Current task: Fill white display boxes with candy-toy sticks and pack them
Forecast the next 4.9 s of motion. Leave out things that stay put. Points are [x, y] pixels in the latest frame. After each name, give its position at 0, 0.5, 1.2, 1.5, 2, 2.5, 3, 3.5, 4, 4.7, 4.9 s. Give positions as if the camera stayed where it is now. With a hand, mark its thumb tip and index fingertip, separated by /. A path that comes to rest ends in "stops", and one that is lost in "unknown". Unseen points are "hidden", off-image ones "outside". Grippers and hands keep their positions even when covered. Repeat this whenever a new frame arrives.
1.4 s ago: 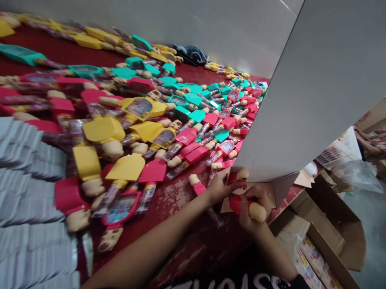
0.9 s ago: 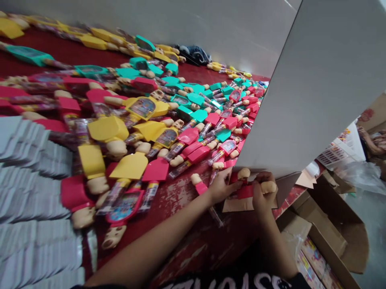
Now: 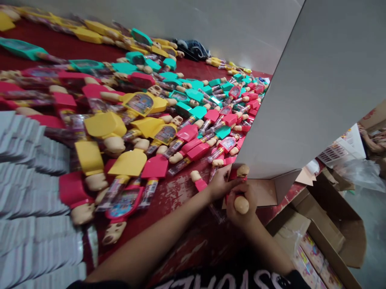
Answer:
red bear-head candy-toy stick: [238, 197] [237, 195] [230, 180] stops
red bear-head candy-toy stick: [201, 185] [201, 185] [201, 185] [200, 185] [212, 213] [236, 221] [264, 194] [259, 204] [254, 195] [246, 208] [243, 207]
right hand: [234, 193]/[233, 194] [235, 189]/[236, 191] [231, 198]/[242, 184] [185, 211]/[181, 198] [194, 222]/[195, 203] [240, 216]/[240, 215] [286, 188]/[283, 180] [271, 202]/[272, 210] [252, 198]/[257, 202] [261, 216]/[255, 223] [250, 220]/[245, 227]

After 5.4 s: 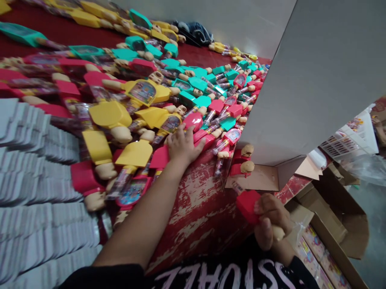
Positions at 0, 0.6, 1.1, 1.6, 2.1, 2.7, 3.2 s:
red bear-head candy-toy stick: [249, 206] [241, 202] [243, 199] [239, 193] [239, 193] [239, 192] [239, 178]
left hand: [203, 139]/[192, 126] [244, 174]/[235, 138] [245, 174]/[237, 145] [244, 172]/[237, 145] [244, 173]/[236, 145] [243, 173]/[236, 145] [230, 160]/[237, 147]
right hand: [264, 219]/[258, 223] [248, 213]/[246, 223] [252, 196]/[254, 210] [240, 187]/[243, 201] unknown

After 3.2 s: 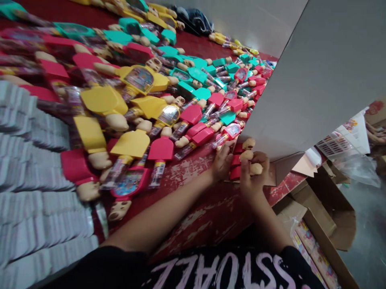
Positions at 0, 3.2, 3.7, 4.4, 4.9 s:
yellow bear-head candy-toy stick: hidden hidden [294, 209] [271, 200] [268, 199]

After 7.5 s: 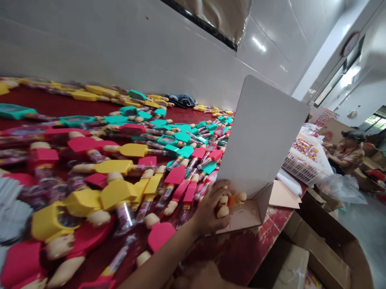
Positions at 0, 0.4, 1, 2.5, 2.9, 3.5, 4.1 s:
yellow bear-head candy-toy stick: hidden hidden [193, 273] [252, 221] [237, 228] [243, 207] [235, 230]

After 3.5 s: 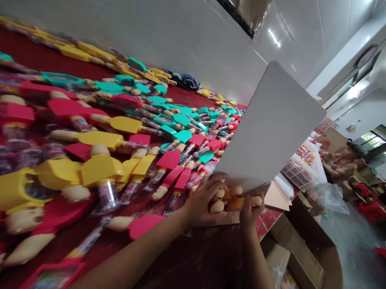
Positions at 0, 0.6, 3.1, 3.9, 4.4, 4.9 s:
yellow bear-head candy-toy stick: [236, 204] [226, 227] [232, 206] stops
yellow bear-head candy-toy stick: hidden hidden hidden [202, 260] [238, 231] [246, 211]
left hand: [223, 212]/[225, 192] [222, 211]/[226, 191] [214, 196]/[226, 188] [212, 198]/[221, 190] [212, 210]/[224, 187] [206, 208]/[222, 188]
right hand: [248, 194]/[248, 200] [229, 225]/[229, 233] unknown

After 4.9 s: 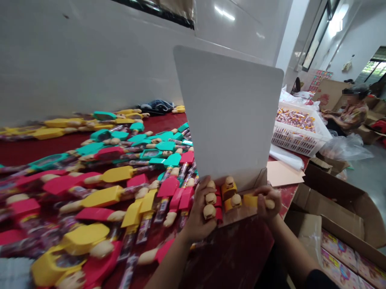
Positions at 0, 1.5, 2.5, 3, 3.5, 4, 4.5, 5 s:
yellow bear-head candy-toy stick: [252, 201] [243, 185] [247, 186] stops
yellow bear-head candy-toy stick: [148, 204] [148, 204] [229, 211] [270, 219] [254, 211] [239, 203] [239, 215] [239, 222]
yellow bear-head candy-toy stick: [133, 215] [133, 215] [209, 213] [183, 201] [219, 216] [221, 218] [220, 219] [217, 220]
left hand: [213, 214]/[217, 192] [214, 210]/[208, 188] [220, 224]/[199, 207] [204, 206]/[190, 204] [231, 221]/[220, 205] [234, 221]/[220, 211] [233, 224]/[219, 213] [230, 232]/[218, 214]
right hand: [262, 196]/[267, 202] [248, 187]/[251, 178] [271, 232]/[259, 200] [278, 203]/[281, 207] unknown

